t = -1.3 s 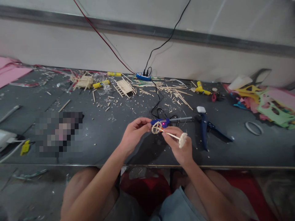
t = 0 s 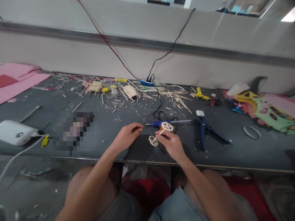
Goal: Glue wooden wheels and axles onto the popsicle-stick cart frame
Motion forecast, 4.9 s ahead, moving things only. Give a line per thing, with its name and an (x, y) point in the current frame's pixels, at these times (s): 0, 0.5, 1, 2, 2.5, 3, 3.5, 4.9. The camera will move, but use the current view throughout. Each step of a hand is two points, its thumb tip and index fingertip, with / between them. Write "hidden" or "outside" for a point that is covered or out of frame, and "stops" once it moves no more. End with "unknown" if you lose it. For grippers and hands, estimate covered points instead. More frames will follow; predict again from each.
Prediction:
wooden axle with two wheels: (160, 133) (149, 145) (147, 147) (153, 141) (155, 137) (147, 133) (144, 133) (155, 155)
wooden stick cart frame: (130, 93) (130, 93) (130, 93) (127, 105) (124, 114) (121, 141) (115, 139) (92, 126)
left hand: (141, 130)/(144, 129) (139, 138)/(144, 127) (133, 116)/(138, 114) unknown
right hand: (157, 136)/(155, 134) (147, 147)/(144, 147) (145, 148)/(142, 149) (151, 142)/(148, 143) (153, 139)/(149, 139) (144, 134)/(143, 137) (141, 136)/(140, 136) (152, 156)/(152, 160)

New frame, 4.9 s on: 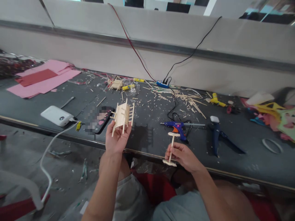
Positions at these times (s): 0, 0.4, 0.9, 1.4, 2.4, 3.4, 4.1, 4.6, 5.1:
wooden axle with two wheels: (172, 148) (175, 137) (189, 129) (186, 132) (176, 142) (168, 142) (191, 168) (218, 194) (242, 195)
wooden stick cart frame: (123, 115) (135, 120) (125, 114) (131, 112) (149, 118) (145, 117) (110, 109) (120, 124) (159, 174)
left hand: (115, 122)/(119, 117) (125, 126)/(131, 121) (114, 122)/(120, 116) (119, 119)/(125, 113) (137, 124)/(142, 124) (136, 125)/(141, 121) (102, 118)/(106, 113) (113, 129)/(117, 122) (143, 170)/(144, 152)
right hand: (170, 149)/(168, 152) (173, 137)/(170, 139) (187, 129)/(185, 131) (185, 132)/(182, 134) (175, 143)/(172, 144) (167, 143)/(164, 146) (189, 169)/(188, 174) (216, 195)/(208, 190) (242, 199)/(229, 187)

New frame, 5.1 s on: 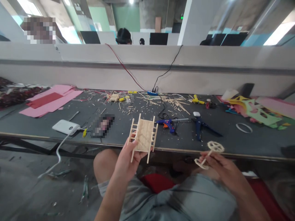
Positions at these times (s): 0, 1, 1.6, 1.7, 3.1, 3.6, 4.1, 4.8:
wooden axle with two wheels: (208, 155) (153, 138) (144, 128) (140, 124) (131, 128) hidden hidden (130, 129)
wooden stick cart frame: (144, 135) (152, 142) (142, 130) (136, 125) (129, 126) stops
left hand: (137, 141)/(137, 133) (153, 145)/(151, 138) (143, 133)/(141, 127) (140, 130)/(135, 121) (134, 134)/(134, 127) (134, 134)/(134, 128) (124, 135)/(119, 135) (124, 134)/(123, 133)
right hand: (207, 156)/(202, 154) (160, 140)/(158, 139) (149, 134)/(146, 130) (142, 132)/(139, 125) (137, 133)/(135, 131) (144, 139)/(142, 136) (149, 142)/(146, 141) (132, 134)/(130, 134)

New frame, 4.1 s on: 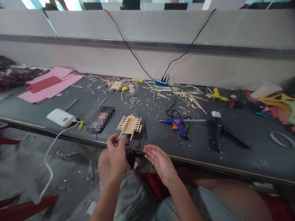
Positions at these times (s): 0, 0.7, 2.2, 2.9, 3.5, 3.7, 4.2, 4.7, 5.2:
wooden axle with two wheels: hidden (130, 129) (130, 129) (130, 129) (131, 129) (132, 130) (130, 131) (135, 130) (147, 129)
wooden stick cart frame: (130, 125) (130, 125) (130, 127) (147, 119) (151, 112) stops
left hand: (123, 137)/(116, 135) (123, 134)/(122, 131) (124, 139)/(122, 135) (125, 136)/(112, 127) (125, 131)/(115, 124) (124, 131)/(115, 124) (121, 132)/(114, 125) (125, 130)/(123, 125) (140, 126)/(138, 122)
right hand: (152, 150)/(149, 147) (132, 136)/(130, 134) (132, 139)/(130, 137) (147, 131)/(146, 131) (152, 120)/(152, 120) (150, 116)/(149, 118) (151, 126)/(150, 127) (147, 134)/(147, 131) (156, 137)/(155, 132)

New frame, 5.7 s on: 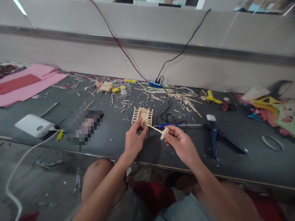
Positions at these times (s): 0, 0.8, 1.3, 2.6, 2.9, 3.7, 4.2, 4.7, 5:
wooden axle with two wheels: (154, 128) (171, 129) (170, 130) (169, 129) (169, 129) (160, 132) (158, 135) (161, 129) (153, 137)
left hand: (146, 128)/(143, 119) (155, 131)/(155, 128) (156, 132)/(156, 130) (154, 130)/(153, 127) (153, 130)/(153, 128) (152, 130)/(150, 121) (153, 131)/(150, 119) (152, 132)/(156, 133) (153, 131)/(157, 133)
right hand: (166, 134)/(165, 128) (188, 128)/(185, 123) (187, 129)/(184, 124) (186, 131)/(186, 126) (186, 131)/(185, 125) (171, 146)/(172, 141) (167, 149)/(168, 146) (164, 145)/(166, 143) (158, 154)/(158, 150)

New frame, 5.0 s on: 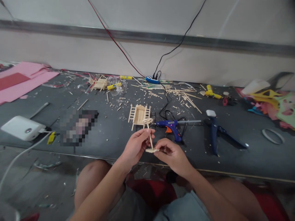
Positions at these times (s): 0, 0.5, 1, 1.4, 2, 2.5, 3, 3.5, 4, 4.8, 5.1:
blue hot glue gun: (171, 126) (171, 127) (181, 126) (174, 136) stops
right hand: (156, 155)/(157, 151) (172, 133)/(175, 129) (174, 132)/(173, 129) (166, 142)/(166, 144) stops

